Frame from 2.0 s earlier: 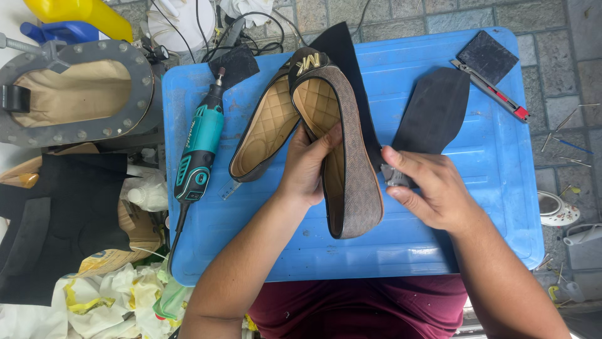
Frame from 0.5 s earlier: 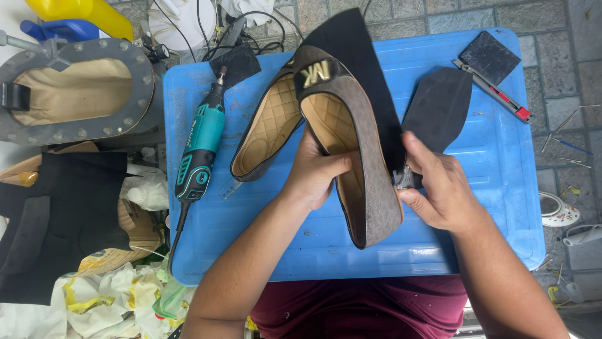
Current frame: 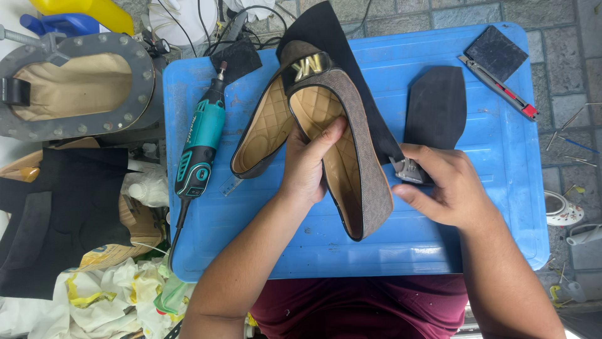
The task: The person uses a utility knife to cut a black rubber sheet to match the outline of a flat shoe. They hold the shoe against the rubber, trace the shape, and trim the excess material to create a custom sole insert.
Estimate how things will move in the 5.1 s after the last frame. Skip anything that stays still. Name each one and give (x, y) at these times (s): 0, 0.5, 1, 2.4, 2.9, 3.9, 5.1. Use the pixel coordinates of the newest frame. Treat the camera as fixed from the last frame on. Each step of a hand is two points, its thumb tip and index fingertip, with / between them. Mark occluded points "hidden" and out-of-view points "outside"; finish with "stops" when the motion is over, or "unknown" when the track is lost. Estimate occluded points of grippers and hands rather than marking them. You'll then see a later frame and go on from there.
brown flat shoe with gold MK logo: (339, 141) (342, 139) (339, 140) (321, 100) (352, 97) (336, 112) (309, 104)
black rubber sheet: (350, 68) (365, 70) (360, 71) (272, 101) (276, 89) (268, 74) (337, 67)
utility knife with black and red handle: (412, 171) (411, 175) (408, 175) (409, 179) (453, 142) (445, 146) (463, 162)
left hand: (338, 123)/(340, 108) (340, 128)/(341, 111) (344, 134)/(343, 111) (266, 95)/(280, 77) (300, 109)/(312, 107) (313, 110)/(325, 110) (325, 117)/(321, 102)
right hand: (394, 189)/(398, 150) (395, 190)/(403, 135) (396, 190)/(397, 142) (363, 186)/(402, 180) (419, 153)/(454, 147) (398, 165)/(436, 156) (416, 156)/(442, 147)

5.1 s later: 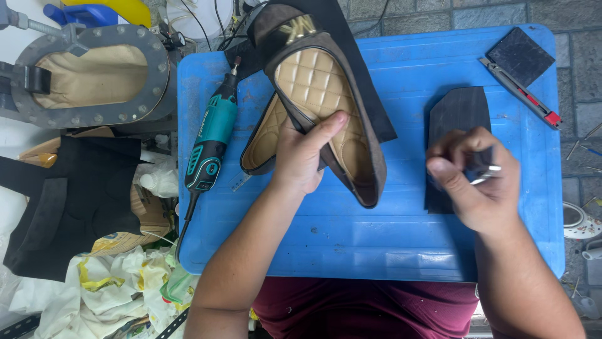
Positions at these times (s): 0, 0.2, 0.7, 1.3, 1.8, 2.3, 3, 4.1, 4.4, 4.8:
brown flat shoe with gold MK logo: (325, 104) (328, 111) (331, 113) (329, 112) (335, 122) (339, 124) stops
black rubber sheet: (356, 66) (358, 68) (363, 70) (355, 68) (365, 72) (369, 73) (371, 72) stops
utility knife with black and red handle: (483, 171) (429, 171) (418, 165) (419, 161) (407, 175) (408, 179) (407, 182) stops
left hand: (340, 117)/(336, 101) (334, 119)/(341, 104) (341, 122)/(345, 105) (339, 117)/(344, 104) (344, 126)/(349, 112) (347, 129)/(354, 117) (350, 133)/(352, 117) (354, 137)/(358, 122) stops
right hand: (433, 163)/(461, 154) (426, 185)/(430, 130) (406, 179)/(412, 125) (411, 171)/(421, 124) (396, 189)/(411, 128) (395, 194)/(404, 140) (394, 196)/(403, 146) stops

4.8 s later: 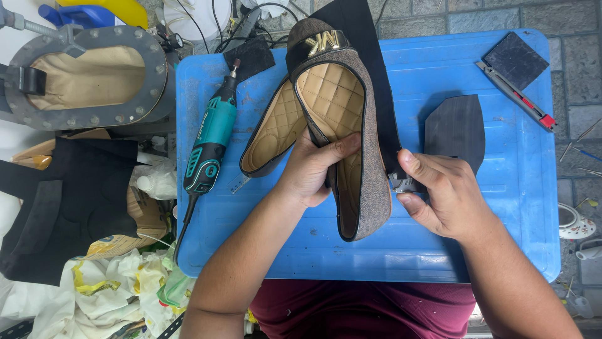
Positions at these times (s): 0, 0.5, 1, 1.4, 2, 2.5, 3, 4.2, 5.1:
brown flat shoe with gold MK logo: (342, 127) (345, 130) (351, 133) (349, 134) (352, 138) (353, 141) (357, 143) (368, 152) (371, 160)
black rubber sheet: (374, 71) (377, 74) (385, 78) (383, 77) (386, 80) (388, 82) (391, 83) (403, 93) (408, 99)
utility knife with black and red handle: (407, 185) (409, 186) (411, 187) (415, 182) (420, 182) (423, 183) (426, 184) (430, 180) (434, 176)
left hand: (354, 139)/(357, 122) (357, 140)/(361, 125) (361, 143)/(362, 126) (361, 144)/(365, 127) (363, 149)/(368, 133) (363, 152)/(370, 138) (368, 155)/(373, 143) (377, 164)/(385, 153) (382, 173)/(391, 159)
right hand: (397, 198)/(401, 150) (395, 199)/(400, 151) (397, 198)/(401, 152) (400, 198)/(409, 145) (403, 199)/(413, 151) (406, 197)/(414, 150) (406, 201)/(415, 148) (415, 197)/(423, 164) (423, 191)/(425, 162)

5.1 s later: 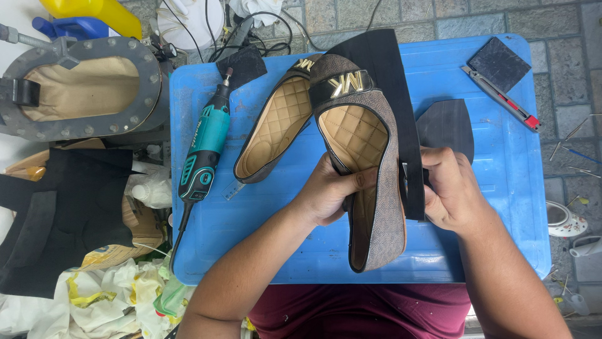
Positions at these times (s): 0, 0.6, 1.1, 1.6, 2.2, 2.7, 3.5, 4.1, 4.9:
brown flat shoe with gold MK logo: (363, 162) (370, 169) (378, 175) (379, 176) (372, 170) (373, 172) (378, 178) (383, 184) (384, 186)
black rubber sheet: (397, 102) (405, 109) (414, 117) (418, 117) (414, 114) (416, 117) (419, 122) (426, 128) (435, 132)
utility knife with black and red handle: (424, 176) (429, 173) (435, 170) (437, 169) (434, 170) (433, 167) (438, 166) (445, 165) (451, 163)
left hand: (374, 174)/(382, 161) (378, 180)/(387, 164) (387, 187)/(397, 172) (389, 188)/(400, 174) (377, 170)/(395, 165) (379, 172)/(394, 166) (384, 182)/(401, 175) (392, 190)/(404, 180) (394, 196)/(406, 182)
right hand: (414, 191)/(415, 163) (417, 184)/(422, 158) (421, 183)/(429, 155) (423, 180)/(429, 151) (422, 180)/(420, 148) (420, 178)/(420, 146) (426, 172)/(423, 143) (435, 171)/(426, 143) (441, 172)/(431, 147)

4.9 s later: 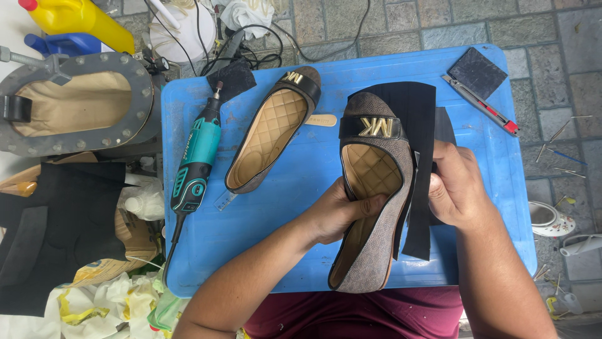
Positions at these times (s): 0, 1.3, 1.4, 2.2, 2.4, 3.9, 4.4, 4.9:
brown flat shoe with gold MK logo: (372, 191) (363, 182) (358, 180) (357, 190) (356, 193) (360, 199) (363, 200) (364, 201)
black rubber sheet: (419, 137) (403, 121) (402, 122) (408, 142) (407, 143) (411, 152) (421, 153) (424, 154)
utility knife with black and red handle: (434, 168) (408, 170) (402, 175) (413, 174) (414, 177) hidden (411, 165) (414, 166)
left hand: (381, 200)/(393, 187) (367, 178)/(354, 141) (366, 165)/(357, 151) (363, 174)/(362, 153) (363, 172)/(366, 153) (372, 183)/(371, 162) (373, 187)/(373, 161) (375, 189)/(374, 162)
right hand: (423, 176)/(415, 152) (384, 176)/(390, 150) (382, 181)/(386, 152) (397, 182)/(391, 154) (399, 183)/(392, 159) (404, 182)/(399, 161) (407, 177)/(402, 156) (411, 174)/(405, 143)

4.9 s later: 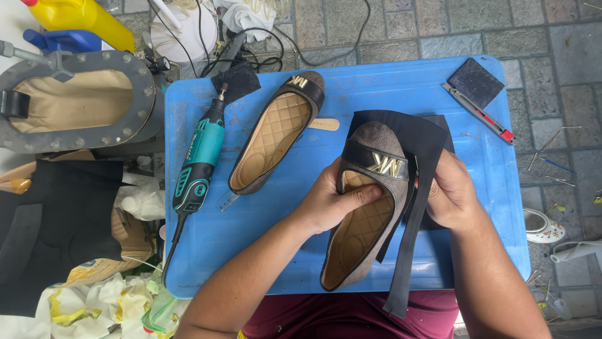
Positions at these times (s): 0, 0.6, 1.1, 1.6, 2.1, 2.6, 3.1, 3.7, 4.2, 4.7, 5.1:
brown flat shoe with gold MK logo: (367, 203) (356, 204) (360, 208) (362, 211) (364, 215) (366, 218) (368, 220) (368, 222) (367, 221) (360, 219) (337, 186)
black rubber sheet: (427, 158) (421, 159) (422, 161) (425, 163) (432, 166) (435, 170) (439, 173) (442, 175) (443, 176) (430, 189) (430, 189)
utility knife with black and red handle: (417, 169) (410, 170) (412, 173) (414, 174) (418, 172) (420, 168) (422, 166) (423, 164) (424, 161) (451, 134) (412, 176)
left hand: (378, 191)/(378, 165) (368, 186)/(363, 140) (371, 189)/(364, 140) (376, 193)/(368, 143) (379, 198)/(371, 146) (382, 203)/(378, 152) (385, 206)/(382, 159) (386, 209)/(385, 164) (385, 208)/(383, 162) (381, 208)/(383, 160) (348, 164)/(333, 117)
right hand: (414, 177)/(408, 146) (408, 182)/(401, 153) (411, 181)/(404, 149) (412, 179)/(404, 156) (412, 177)/(407, 153) (412, 176)/(410, 157) (416, 175)/(413, 163) (417, 173)/(411, 151) (419, 168)/(410, 149) (454, 129)/(441, 110) (391, 157)/(382, 145)

